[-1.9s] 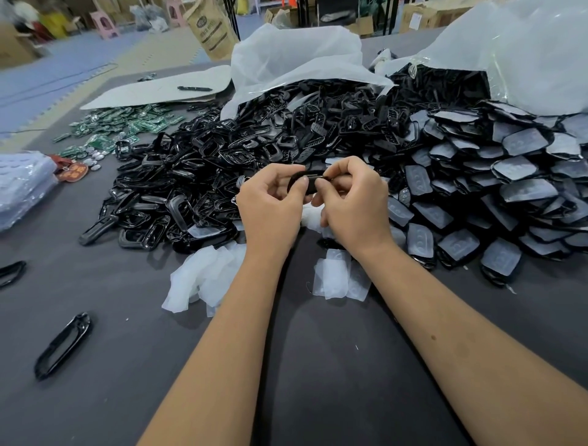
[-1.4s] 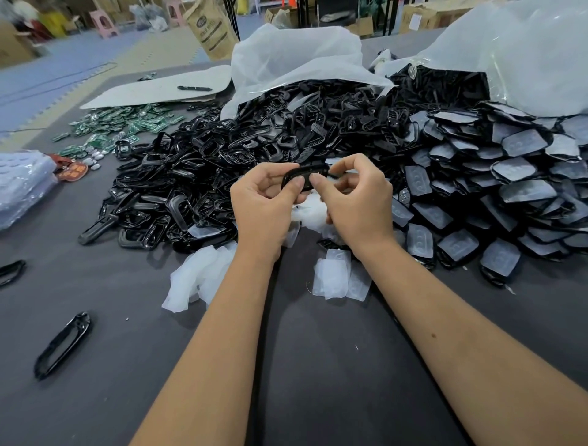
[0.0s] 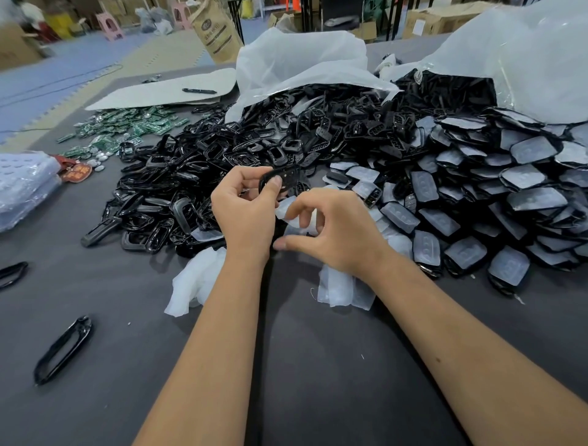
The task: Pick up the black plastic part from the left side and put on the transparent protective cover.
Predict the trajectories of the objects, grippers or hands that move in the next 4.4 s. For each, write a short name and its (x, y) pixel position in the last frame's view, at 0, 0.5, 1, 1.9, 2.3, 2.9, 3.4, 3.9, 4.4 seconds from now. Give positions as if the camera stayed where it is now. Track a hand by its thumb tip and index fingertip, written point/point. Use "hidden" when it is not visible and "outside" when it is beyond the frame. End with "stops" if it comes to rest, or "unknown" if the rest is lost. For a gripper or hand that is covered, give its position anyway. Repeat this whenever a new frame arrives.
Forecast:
black plastic key fob shell: (281, 179) (273, 176) (274, 173) (305, 180) (310, 185) (312, 188) stops
transparent protective cover: hidden (313, 215) (320, 182) (318, 185) stops
left hand: (274, 181)/(271, 175) (266, 178)/(263, 172) (266, 177)/(264, 172) (296, 183)/(297, 171) (279, 164)/(307, 172) (286, 169)/(309, 173) (307, 192)/(310, 179) (308, 187)/(310, 180) (303, 185)/(307, 177)
right hand: (274, 239)/(293, 220) (302, 201)/(310, 209) (332, 168)/(322, 189) (328, 180)/(328, 177) (324, 180)/(330, 182) (326, 181)/(331, 186) (327, 181)/(333, 186) (329, 181)/(335, 187) (326, 180)/(330, 184)

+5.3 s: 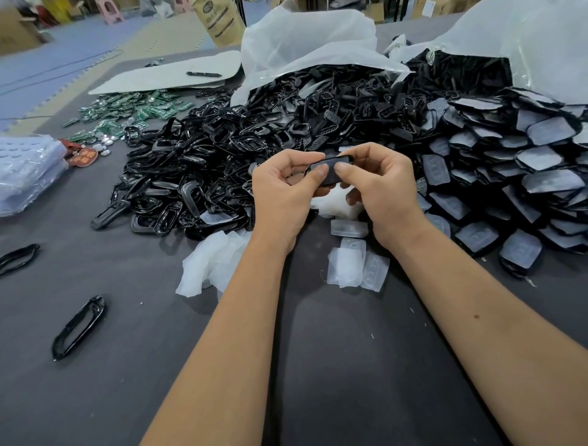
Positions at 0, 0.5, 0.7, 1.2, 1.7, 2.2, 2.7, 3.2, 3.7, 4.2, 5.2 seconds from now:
black plastic key fob shell: (328, 170) (331, 171) (328, 172) (326, 171) (305, 168) (320, 156) (315, 159) (313, 160) (315, 160) (320, 162) (471, 145)
transparent protective cover: (328, 171) (331, 172) (328, 173) (326, 172) (305, 168) hidden hidden hidden hidden hidden hidden
left hand: (323, 171)/(321, 162) (317, 174)/(322, 163) (312, 174)/(318, 163) (317, 181)/(317, 163) (295, 173)/(301, 161) (307, 162)/(311, 156) (300, 161)/(313, 161) (298, 161)/(308, 167) (299, 161)/(303, 166) (308, 161)/(313, 164) (459, 161)/(466, 116)
right hand: (338, 168)/(338, 162) (342, 166)/(342, 167) (339, 167)/(339, 172) (339, 165)/(336, 165) (306, 178)/(308, 159) (333, 157)/(320, 164) (329, 176)/(328, 156) (329, 174)/(328, 160) (327, 178)/(333, 159) (335, 175)/(334, 154) (505, 135)/(473, 134)

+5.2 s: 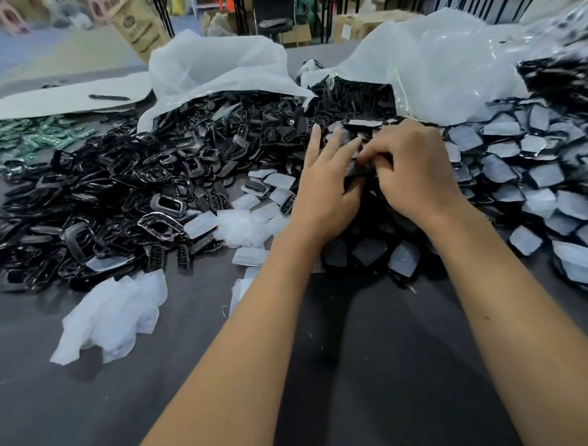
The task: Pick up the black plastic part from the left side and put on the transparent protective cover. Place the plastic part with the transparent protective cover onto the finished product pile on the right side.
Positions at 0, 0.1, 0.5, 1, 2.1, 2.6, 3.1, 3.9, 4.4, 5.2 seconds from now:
black plastic key fob shell: (360, 166) (356, 168) (375, 163) stops
transparent protective cover: hidden (356, 167) (375, 161) stops
black plastic key fob shell: hidden hidden hidden hidden (155, 205) (179, 197) (181, 198) (212, 190) (219, 201) (220, 206)
small black button insert: hidden hidden hidden hidden (229, 177) (246, 188) (242, 190) (227, 196) (223, 201) (223, 206)
left hand: (352, 181)/(353, 140) (353, 183)/(344, 141) (357, 161)/(361, 160) (238, 177)/(232, 163) (165, 198)/(158, 198) (184, 202)/(190, 179) (193, 190)/(186, 194) (204, 207)/(209, 183) (204, 215)/(215, 196) (217, 206)/(216, 198)
right hand: (382, 157)/(358, 157) (384, 156)/(359, 158) (409, 143)/(383, 139) (282, 162)/(264, 162) (222, 181)/(229, 178) (237, 198)/(241, 191) (245, 179)/(237, 186) (234, 192)/(230, 186) (231, 190)/(239, 194) (231, 199)/(235, 201)

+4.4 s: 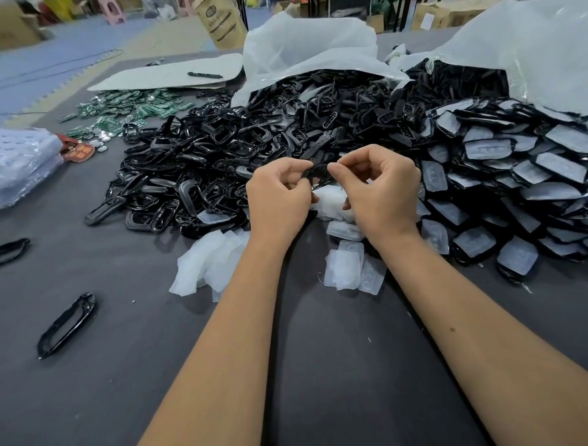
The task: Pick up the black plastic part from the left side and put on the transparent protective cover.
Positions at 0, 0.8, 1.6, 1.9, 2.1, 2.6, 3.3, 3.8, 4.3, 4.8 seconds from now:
black plastic key fob shell: (317, 173) (317, 179) (318, 177) (318, 177) (319, 176) (322, 178) (311, 171) (298, 164) stops
small black button insert: (322, 173) (320, 179) (320, 177) (321, 177) (321, 177) (323, 178) (313, 171) (300, 164) stops
small stack of transparent covers: (344, 268) (344, 268) (344, 268) (344, 268) (344, 268) (344, 268) (344, 268) (324, 246) (319, 189) (322, 177)
left hand: (299, 186)/(312, 168) (313, 179)/(313, 170) (316, 181)/(315, 169) (313, 182)/(314, 172) (314, 179)/(315, 169) (314, 182)/(312, 174) (301, 175)/(292, 169) (291, 168)/(281, 164) stops
right hand: (333, 163)/(340, 168) (329, 172)/(333, 175) (332, 173)/(332, 174) (330, 170)/(336, 172) (330, 168)/(343, 167) (329, 175)/(337, 176) (314, 183)/(339, 163) (317, 247)/(328, 236) (319, 180)/(317, 180) (328, 193)/(329, 177)

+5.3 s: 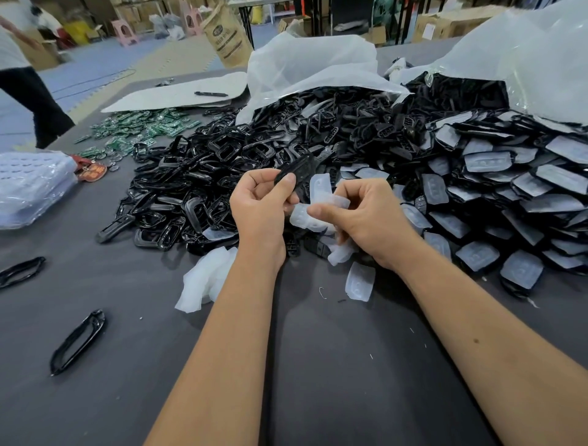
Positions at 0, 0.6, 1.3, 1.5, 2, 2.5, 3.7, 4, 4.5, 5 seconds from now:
black plastic key fob shell: (296, 172) (293, 170) (299, 179) (295, 177) (303, 181) (308, 183) (322, 193) stops
small black button insert: (298, 172) (294, 170) (300, 179) (297, 177) (304, 181) (309, 183) hidden hidden hidden hidden
small stack of transparent covers: (323, 195) (315, 195) (328, 217) stops
transparent protective cover: (322, 188) (322, 190) (331, 182) (331, 182) (336, 184) (332, 189) (325, 191) (324, 195) stops
left hand: (291, 180)/(280, 177) (290, 180)/(277, 177) (294, 186)/(291, 176) (289, 186)/(287, 176) (297, 188)/(298, 173) (302, 193)/(304, 176) (300, 192)/(320, 181) (311, 197)/(326, 181) (316, 198)/(323, 185) (317, 199)/(322, 185)
right hand: (305, 208)/(340, 216) (325, 186)/(334, 211) (336, 187)/(334, 186) (336, 190)/(340, 188) (337, 190)/(345, 195) (342, 174)/(340, 192) (335, 182)/(345, 190) stops

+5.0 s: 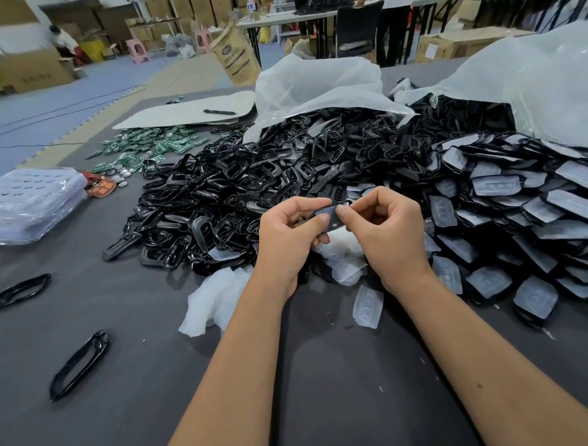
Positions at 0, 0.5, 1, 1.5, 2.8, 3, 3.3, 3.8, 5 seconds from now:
black plastic key fob shell: (329, 217) (331, 214) (329, 216) (332, 217) (329, 220) (328, 220) (328, 218) (326, 220) (314, 213)
transparent protective cover: (329, 218) (332, 215) (329, 217) (333, 218) (330, 221) (329, 221) (328, 219) (327, 220) (316, 214)
left hand: (324, 219)/(329, 206) (322, 219)/(326, 205) (325, 219)/(327, 207) (323, 212)/(328, 207) (323, 220)/(328, 208) (323, 220)/(328, 207) (324, 219)/(328, 207) (324, 220)/(328, 209) (314, 214)/(314, 206)
right hand: (339, 206)/(352, 216) (346, 199)/(346, 206) (341, 205)/(344, 210) (347, 208)/(338, 205) (343, 215)/(337, 209) (342, 214)/(336, 207) (342, 213)/(337, 207) (340, 209)/(335, 209) (324, 216)/(319, 200)

